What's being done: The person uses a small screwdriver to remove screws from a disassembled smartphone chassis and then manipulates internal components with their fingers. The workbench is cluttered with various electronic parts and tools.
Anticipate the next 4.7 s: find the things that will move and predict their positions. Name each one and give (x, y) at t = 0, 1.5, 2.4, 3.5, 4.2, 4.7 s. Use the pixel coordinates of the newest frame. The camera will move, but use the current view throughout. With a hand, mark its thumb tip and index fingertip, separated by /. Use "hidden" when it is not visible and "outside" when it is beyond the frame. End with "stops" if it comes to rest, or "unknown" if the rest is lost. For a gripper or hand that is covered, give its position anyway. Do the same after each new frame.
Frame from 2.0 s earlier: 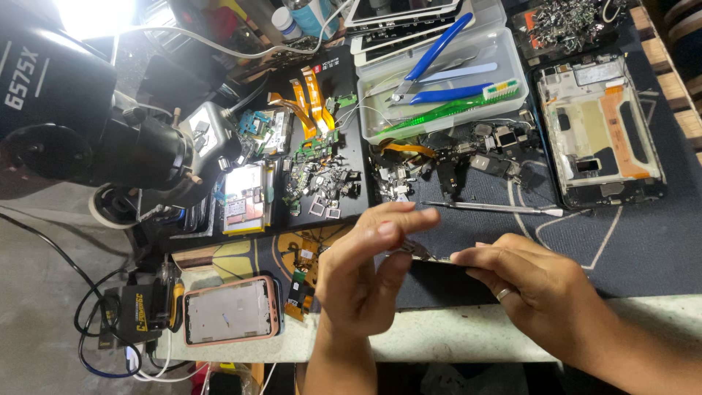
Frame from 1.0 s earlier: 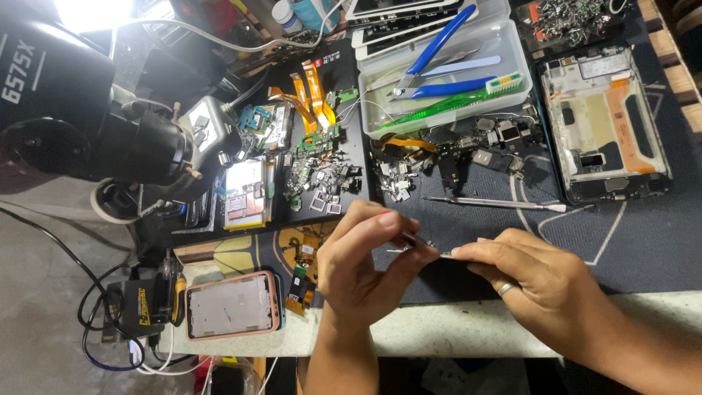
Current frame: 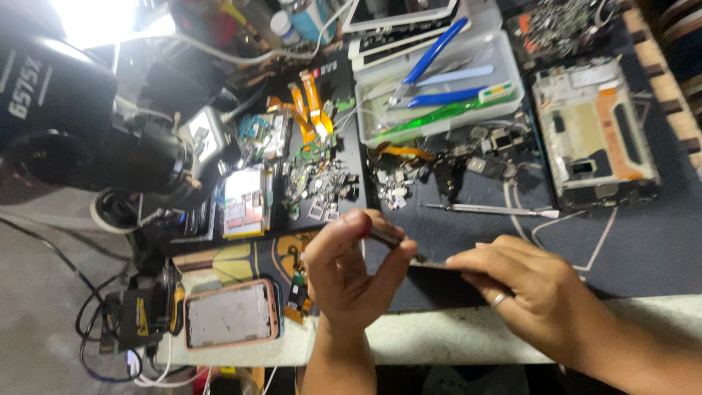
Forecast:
small screwdriver with red cap: (384, 235) (391, 267) (398, 265) (400, 264) (409, 259) (414, 262)
thin smartphone chassis plate: (433, 264) (444, 266) (444, 271) stops
left hand: (412, 241)/(355, 216) (421, 262)/(365, 264) (425, 258)/(380, 251) (425, 258)/(381, 251) (421, 259)/(396, 244) (435, 263)/(402, 244)
right hand: (473, 285)/(457, 263) (444, 277)/(437, 262) (442, 284)/(437, 267) stops

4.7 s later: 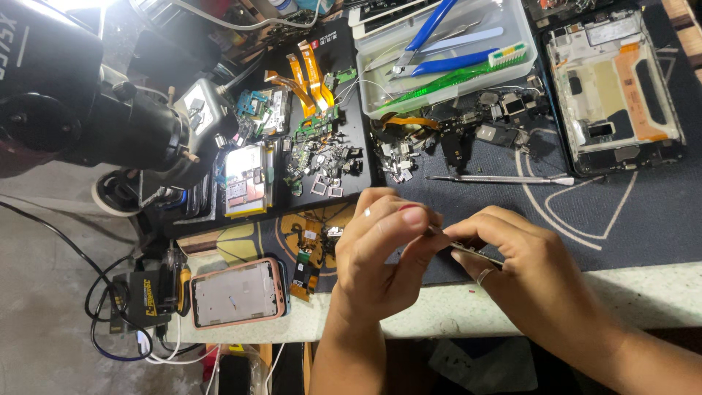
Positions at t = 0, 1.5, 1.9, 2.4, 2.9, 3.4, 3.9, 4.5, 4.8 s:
small screwdriver with red cap: (430, 228) (430, 222) (430, 221) (430, 220) (426, 222) (423, 220) (428, 212) (424, 220) (421, 224)
left hand: (451, 230)/(418, 207) (449, 227)/(421, 209) (450, 226)/(422, 206) (448, 223)/(423, 202) (445, 214)/(415, 201) (432, 220)/(417, 197) (435, 216)/(417, 203) (449, 219)/(414, 205) (456, 226)/(411, 199)

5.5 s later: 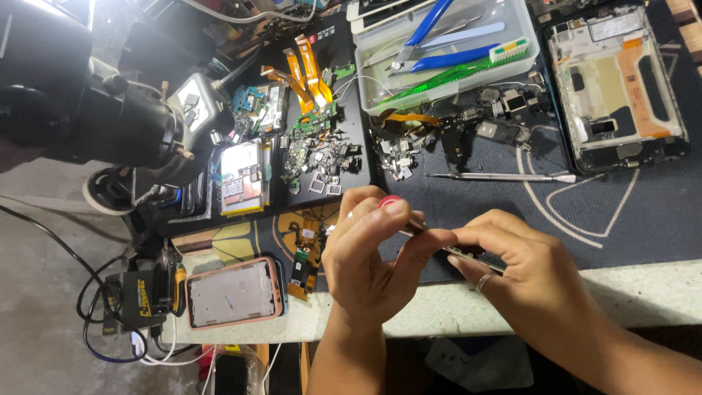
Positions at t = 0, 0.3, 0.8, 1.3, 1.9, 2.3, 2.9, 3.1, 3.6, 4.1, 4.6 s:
small screwdriver with red cap: (409, 224) (424, 228) (422, 232) (406, 221) (386, 218) (403, 219) (434, 245) (438, 245) (441, 246) (465, 254) (474, 249)
thin smartphone chassis plate: (457, 252) (454, 247) (455, 247) (455, 246) (452, 243) (454, 244) (474, 253) (473, 254) (476, 256) stops
left hand: (448, 231)/(398, 202) (426, 233)/(407, 212) (433, 237)/(404, 217) (437, 230)/(370, 200) (411, 226)/(344, 207) (424, 224)/(365, 206) (463, 251)/(404, 231) (467, 248)/(421, 225) (468, 248)/(427, 226) (486, 271)/(453, 242) (475, 248)/(462, 234)
right hand: (450, 262)/(443, 238) (455, 261)/(450, 239) (454, 259)/(448, 237) (454, 257)/(451, 239) (454, 258)/(449, 238) (448, 253)/(443, 230) (456, 258)/(466, 242) (455, 258)/(468, 245) (454, 258)/(467, 244) (456, 264)/(472, 252) (457, 259)/(471, 252)

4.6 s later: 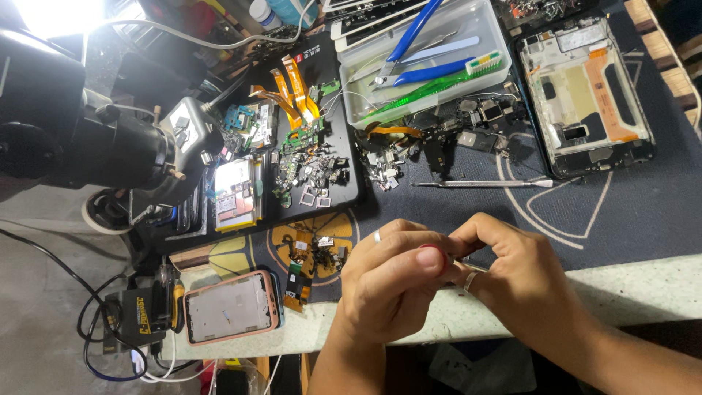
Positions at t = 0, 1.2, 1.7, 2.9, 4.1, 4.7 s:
small screwdriver with red cap: (445, 258) (441, 260) (440, 259) (434, 249) (431, 244) (416, 238)
left hand: (449, 257)/(431, 245) (462, 262)/(426, 239) (454, 261)/(431, 250) (463, 271)/(413, 243) (439, 249)/(403, 228) (433, 246)/(387, 217)
right hand: (442, 266)/(456, 258) (448, 278)/(453, 256) (461, 271)/(461, 249) (453, 264)/(459, 249) stops

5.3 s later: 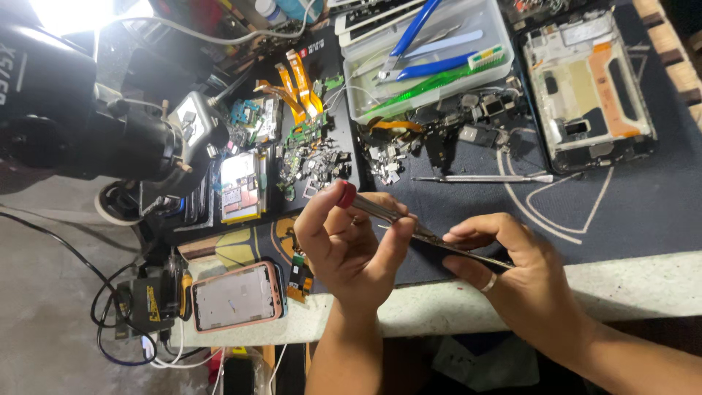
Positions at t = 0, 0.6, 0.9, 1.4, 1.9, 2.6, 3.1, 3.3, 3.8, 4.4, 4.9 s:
small screwdriver with red cap: (380, 210) (403, 208) (417, 207) (346, 224) (360, 252) (376, 248) (379, 248) (376, 246) (373, 243) (372, 254) (378, 260)
thin smartphone chassis plate: (445, 245) (445, 244) (449, 241) (440, 241) (424, 254) (424, 258) stops
left hand: (410, 222)/(338, 190) (428, 220)/(378, 177) (436, 223)/(387, 177) (373, 229)/(306, 218) (383, 256)/(312, 248) (400, 247)/(341, 241) (401, 246)/(344, 240) (400, 244)/(345, 234) (404, 241)/(342, 231) (405, 248)/(343, 249) (408, 251)/(352, 252)
right hand: (448, 262)/(457, 234) (464, 243)/(461, 237) (465, 244)/(459, 236) (454, 264)/(448, 233) (439, 276)/(429, 254) (437, 280)/(424, 258) stops

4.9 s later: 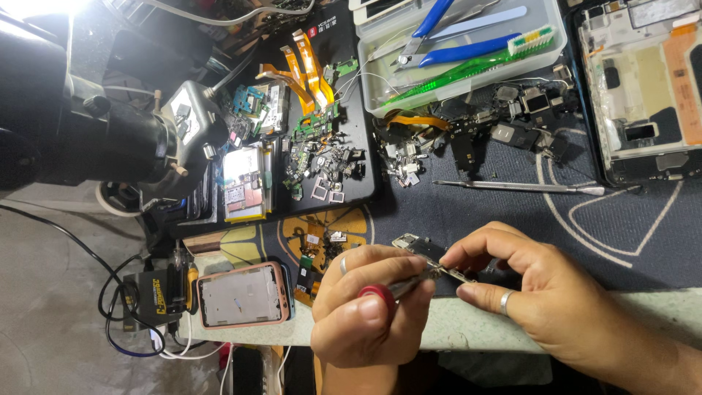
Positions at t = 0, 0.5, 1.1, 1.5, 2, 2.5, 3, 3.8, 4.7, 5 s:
small screwdriver with red cap: (399, 290) (408, 285) (414, 271) (408, 283) (410, 271) (408, 280) (413, 279) (412, 271) (420, 277) (421, 274)
thin smartphone chassis plate: (444, 267) (456, 270) (453, 274) (458, 268) stops
left hand: (434, 274)/(369, 286) (424, 273)/(394, 283) (436, 270)/(391, 263) (420, 272)/(388, 283) (431, 265)/(391, 267) (419, 267)/(394, 277) (419, 266)/(398, 276) (432, 268)/(397, 266) (447, 268)/(400, 274) (445, 268)/(405, 270)

